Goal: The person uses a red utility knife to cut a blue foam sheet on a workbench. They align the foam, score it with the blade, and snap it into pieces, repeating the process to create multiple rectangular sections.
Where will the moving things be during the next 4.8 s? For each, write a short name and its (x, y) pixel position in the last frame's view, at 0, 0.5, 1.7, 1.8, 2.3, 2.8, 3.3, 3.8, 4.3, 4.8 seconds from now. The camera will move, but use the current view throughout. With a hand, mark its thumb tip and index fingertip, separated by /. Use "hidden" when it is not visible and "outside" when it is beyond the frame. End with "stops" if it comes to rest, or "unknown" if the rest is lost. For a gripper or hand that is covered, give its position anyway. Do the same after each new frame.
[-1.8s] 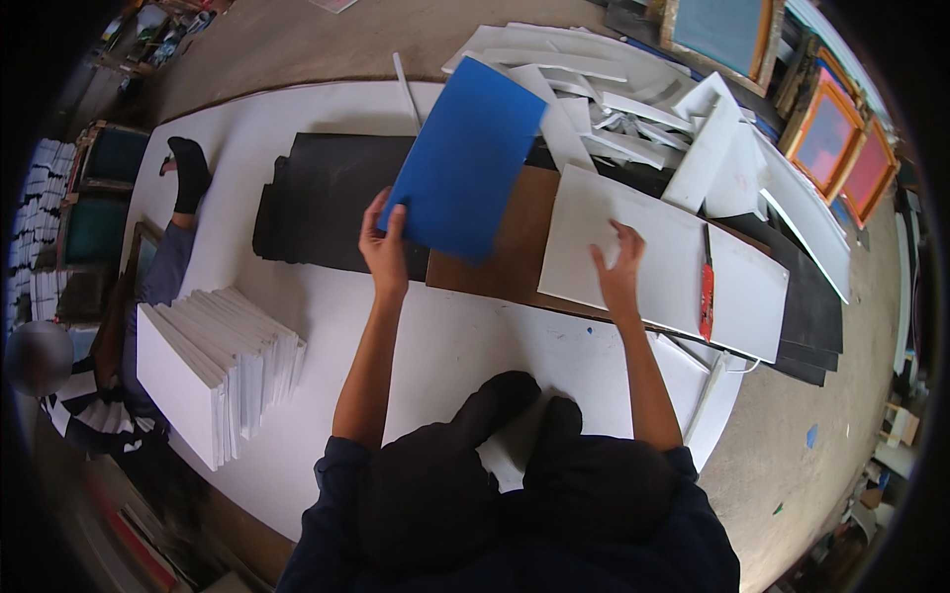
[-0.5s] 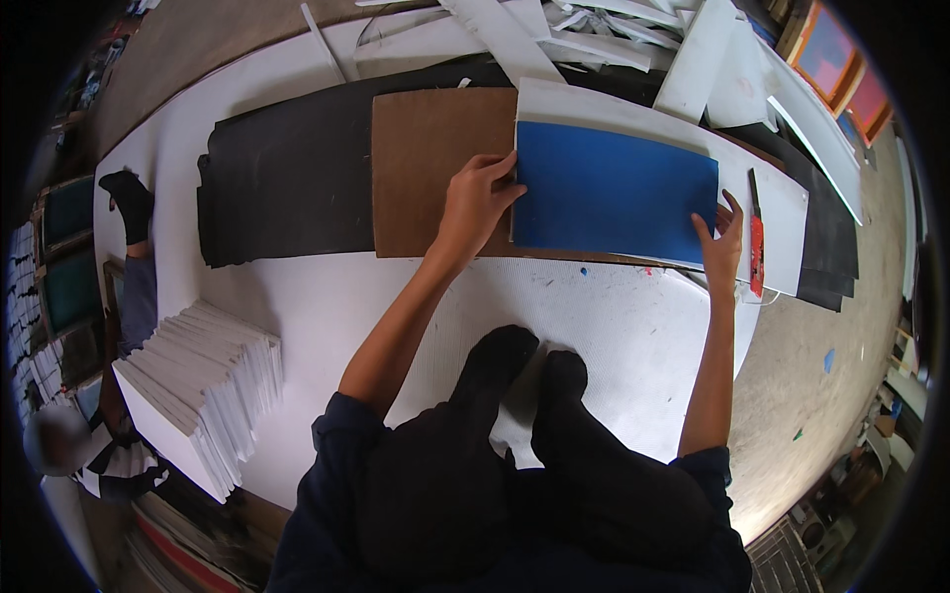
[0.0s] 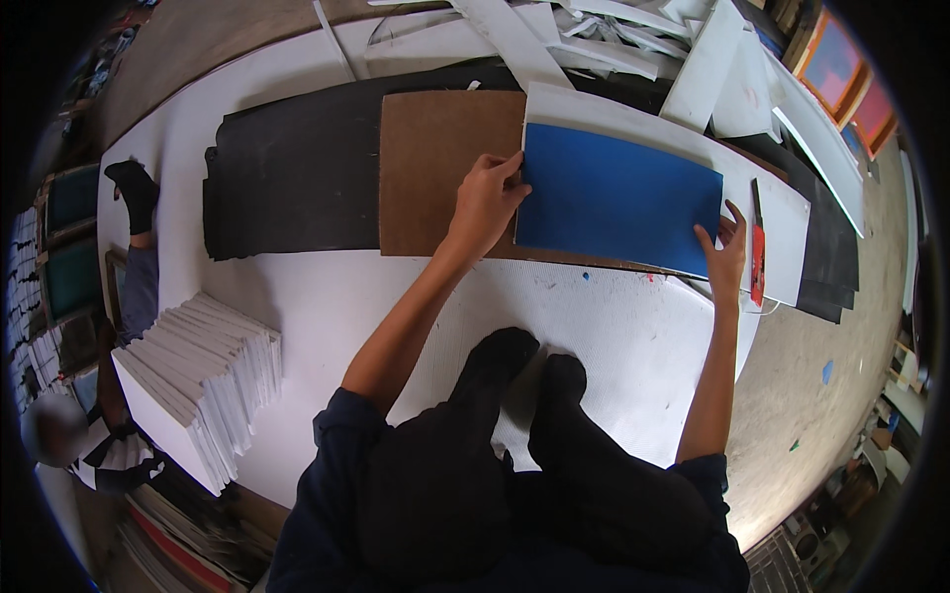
left hand: (525, 188)/(523, 155) (519, 188)/(519, 153) (552, 243)/(567, 189) (553, 247)/(569, 186) (550, 248)/(569, 187) (518, 246)/(529, 192) (505, 240)/(519, 214) (589, 255)/(598, 178) (674, 265)/(688, 202) (538, 175)/(512, 149)

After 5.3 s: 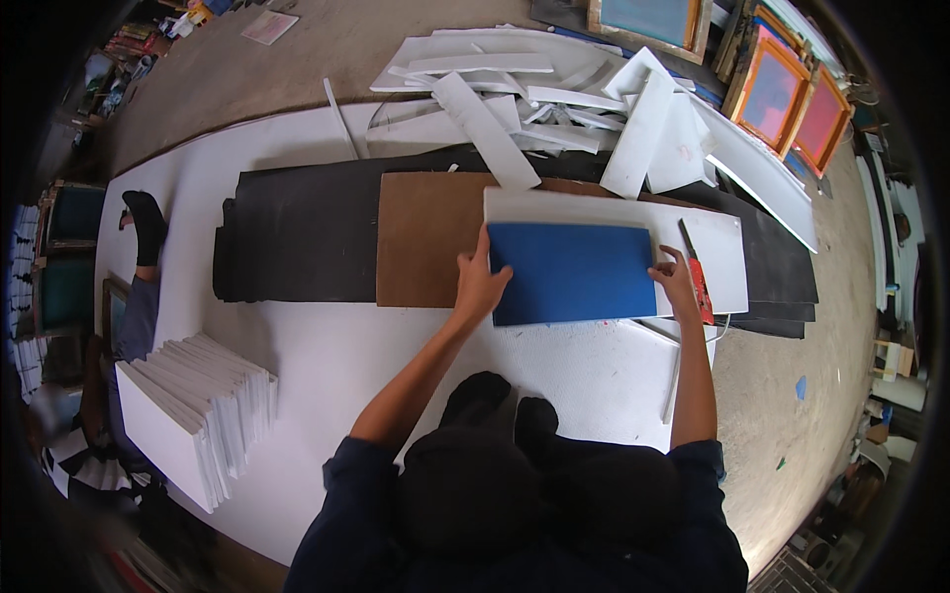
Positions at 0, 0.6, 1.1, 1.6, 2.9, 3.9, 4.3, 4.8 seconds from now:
blue rectangular sheet: (574, 273) (535, 257) stops
red utility knife: (696, 273) (696, 273) (696, 273) (674, 253) (677, 317) (663, 314) (668, 281) (629, 244)
large white foam board: (620, 256) (594, 245) (625, 252) stops
left hand: (506, 271)/(483, 225) (460, 251)/(440, 217) (565, 274)/(584, 250) (607, 267)/(608, 232) (684, 214)/(672, 175) (674, 237)/(658, 192) (604, 242)/(594, 212) (602, 258)/(605, 225)
right hand: (648, 274)/(660, 249) (614, 258)/(628, 235) (640, 263)/(657, 246) (672, 275)/(672, 261) (676, 349)/(644, 369) (686, 315)/(652, 326) (669, 286)/(672, 288) (624, 251)/(631, 251)

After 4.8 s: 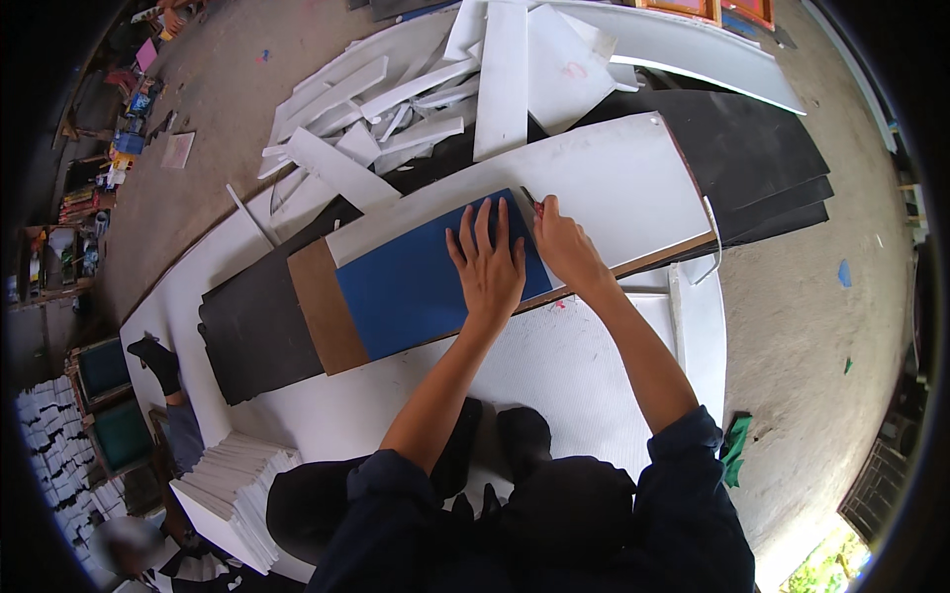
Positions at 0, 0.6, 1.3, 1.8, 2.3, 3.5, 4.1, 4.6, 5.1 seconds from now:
blue rectangular sheet: (441, 273) (441, 273) (441, 273) (441, 273) (441, 273) (441, 273) (441, 273) (438, 266) (420, 227)
red utility knife: (540, 212) (547, 243) (571, 315) (563, 304) (567, 301) (554, 266) (565, 309) (560, 284) (543, 214)
left hand: (517, 241)/(501, 205) (517, 236)/(505, 201) (510, 232)/(500, 199) (509, 233)/(502, 199) (507, 233)/(498, 199) (510, 233)/(501, 199) (512, 232)/(504, 198) (370, 300)/(336, 306) (367, 260)/(322, 268)
right hand: (539, 222)/(549, 216) (523, 210)/(532, 209) (552, 281)/(559, 279) (560, 314)/(567, 305) (567, 303)/(577, 298) (526, 248)/(539, 243) (562, 320)/(572, 311) (560, 262)/(560, 269) (538, 183)/(538, 189)

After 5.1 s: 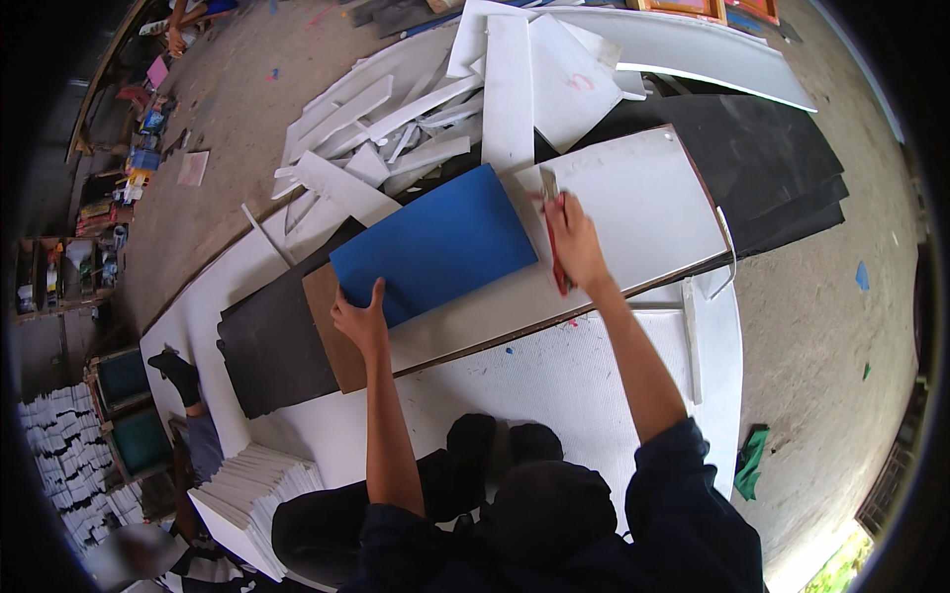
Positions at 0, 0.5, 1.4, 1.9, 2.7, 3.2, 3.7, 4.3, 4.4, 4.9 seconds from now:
blue rectangular sheet: (435, 246) (438, 271) (447, 269) (446, 267) (446, 265) (444, 266) stops
red utility knife: (555, 234) (563, 232) (568, 309) (577, 309) (578, 309) (577, 310) (534, 228) (552, 268) (555, 272) (552, 255)
large white foam board: (542, 248) (543, 274) stops
left hand: (382, 280)/(339, 286) (388, 300)/(344, 302) (384, 304)/(346, 300) (380, 305)/(347, 310) (380, 305)/(349, 309) (377, 309)/(345, 313) (494, 209)/(483, 192) stops
right hand: (550, 203)/(550, 208) (557, 193)/(556, 200) (568, 285)/(560, 284) (577, 287)/(572, 293) (577, 292)/(566, 291) (576, 294)/(567, 293) (533, 237)/(544, 236) (528, 230)/(536, 230) (534, 240)/(540, 239) (552, 269)/(559, 267)

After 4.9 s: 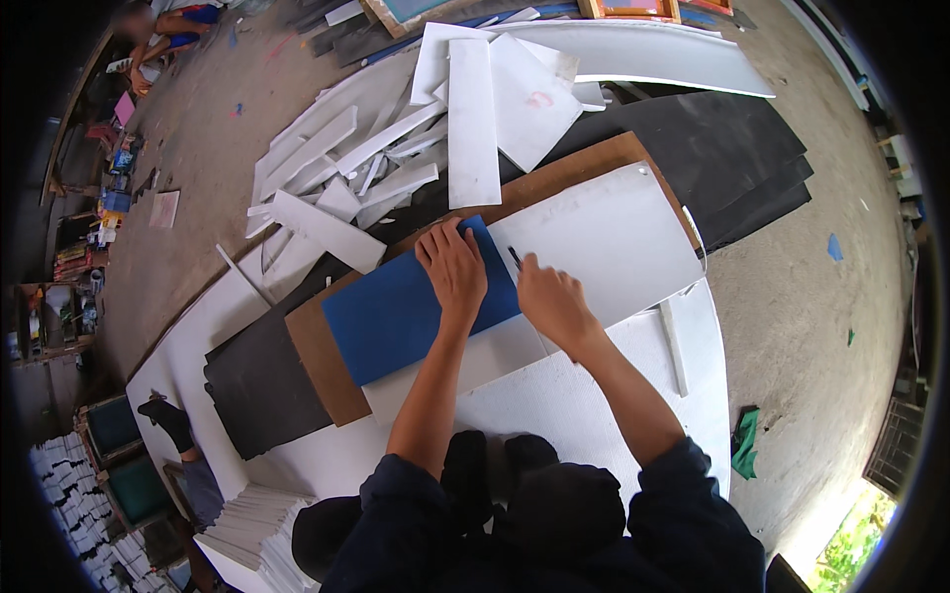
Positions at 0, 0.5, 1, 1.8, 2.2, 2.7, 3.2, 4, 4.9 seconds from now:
blue rectangular sheet: (419, 299) (419, 299) (419, 299) (334, 262) (349, 289) stops
red utility knife: (524, 273) (528, 286) (545, 339) (559, 308) (582, 286) (711, 251) (655, 245) (600, 251) (581, 329)
large white foam board: (517, 289) (517, 289) (517, 289) (516, 291) (523, 294) (571, 223) (504, 353) (509, 281) (514, 291)
left hand: (468, 232)/(455, 222) (467, 233)/(456, 222) (464, 232)/(451, 220) (450, 248)/(447, 221) (492, 245)/(474, 230) (509, 185)/(477, 136) (478, 386)/(448, 346) (510, 294)/(495, 280) (510, 282)/(494, 268)
right hand: (526, 286)/(532, 284) (498, 257)/(506, 257) (554, 346)/(561, 346) (552, 282)/(559, 288) (574, 261)/(578, 268) (692, 252)/(696, 213) (634, 259)/(636, 227) (588, 264)/(598, 234) (577, 364)/(587, 337)

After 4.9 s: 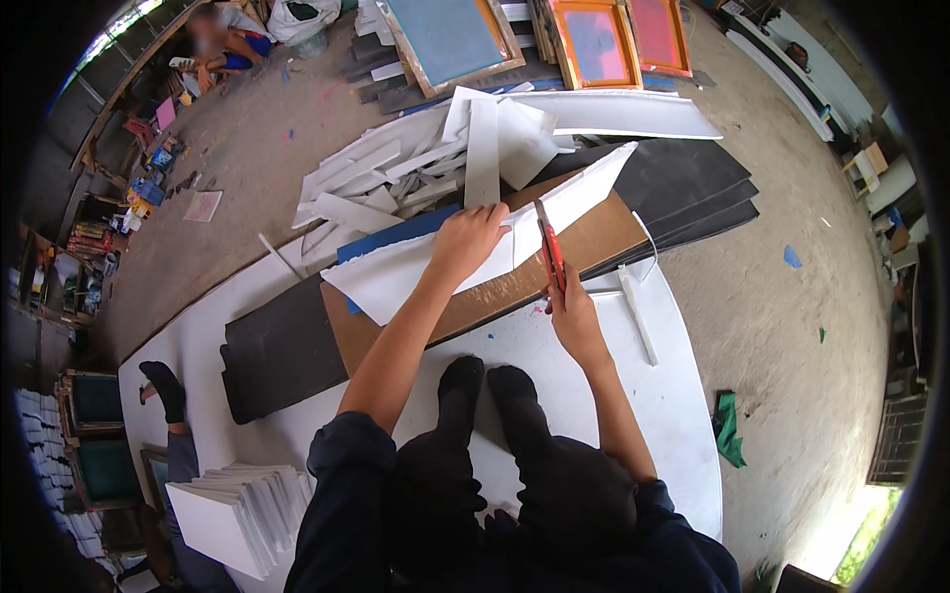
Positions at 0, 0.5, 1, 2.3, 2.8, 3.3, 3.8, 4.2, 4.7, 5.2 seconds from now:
red utility knife: (554, 255) (544, 258) (540, 262) (533, 254) (533, 265) (530, 264) (525, 265) (528, 275) (522, 281) (527, 289)
left hand: (507, 231)/(498, 218) (506, 230)/(498, 216) (507, 229)/(499, 218) (506, 228)/(499, 215) (503, 232)/(498, 221) (513, 232)/(503, 219) (523, 238)/(511, 219) (525, 241)/(509, 224) (523, 240)/(510, 226) (520, 233)/(506, 215)
right hand: (554, 280)/(559, 263) (555, 291)/(566, 280) (549, 297)/(562, 287) (544, 291)/(550, 282) (540, 299)/(548, 288) (536, 295)/(543, 285) (530, 284)/(537, 279) (533, 299)/(539, 296) (533, 297)/(533, 293) (538, 314)/(540, 305)

